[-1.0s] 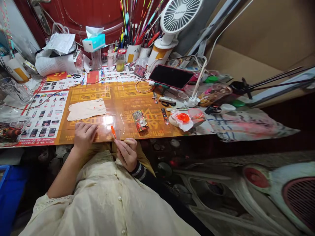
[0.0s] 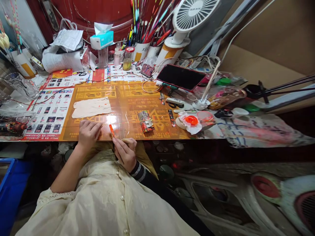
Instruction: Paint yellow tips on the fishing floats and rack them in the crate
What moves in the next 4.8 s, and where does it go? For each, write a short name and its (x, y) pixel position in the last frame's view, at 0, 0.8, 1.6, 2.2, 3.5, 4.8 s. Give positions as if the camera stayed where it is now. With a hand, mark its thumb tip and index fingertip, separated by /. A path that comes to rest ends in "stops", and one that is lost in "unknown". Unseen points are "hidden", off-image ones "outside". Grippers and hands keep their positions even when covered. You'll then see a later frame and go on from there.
orange-tipped paint brush: (112, 132) (107, 134) (106, 133) (106, 134) (101, 134) (96, 134)
thin fishing float: (101, 125) (97, 126) (96, 125) (94, 126) (93, 126) (90, 126)
left hand: (100, 127)/(103, 125) (96, 128)/(98, 125) (95, 128)/(97, 125) (92, 128)/(95, 124) stops
right hand: (116, 146)/(114, 138) (113, 149)/(108, 142) (111, 147)/(106, 140) (111, 149)/(107, 142) (107, 147)/(101, 141) (102, 148)/(96, 141)

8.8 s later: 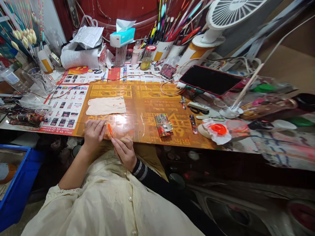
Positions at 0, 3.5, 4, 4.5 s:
right hand: (116, 147)/(111, 140) (219, 174)/(215, 174) (221, 178)/(217, 177) (308, 177)/outside

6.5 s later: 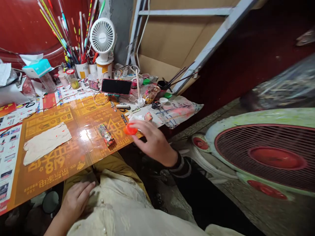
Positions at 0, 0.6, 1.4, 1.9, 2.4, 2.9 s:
small orange paint cup: (131, 129) (85, 161) (86, 159) (86, 160) (85, 159) (92, 155)
left hand: (85, 190)/(94, 183) (81, 169)/(85, 162) (82, 172)/(88, 164) (82, 169)/(87, 160) (84, 168)/(87, 160) (80, 138)/(89, 135)
right hand: (134, 134)/(128, 126) (89, 166)/(81, 161) (90, 165)/(83, 162) (91, 165)/(84, 163) (90, 166)/(85, 167) (90, 161)/(90, 156)

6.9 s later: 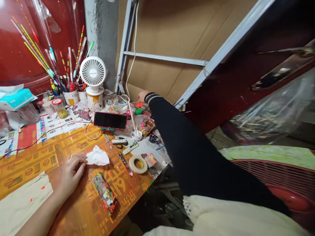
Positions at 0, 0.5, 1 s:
crumpled white tissue: (97, 157) (94, 169) hidden
left hand: (85, 163)/(87, 164) (89, 166)/(92, 164) outside

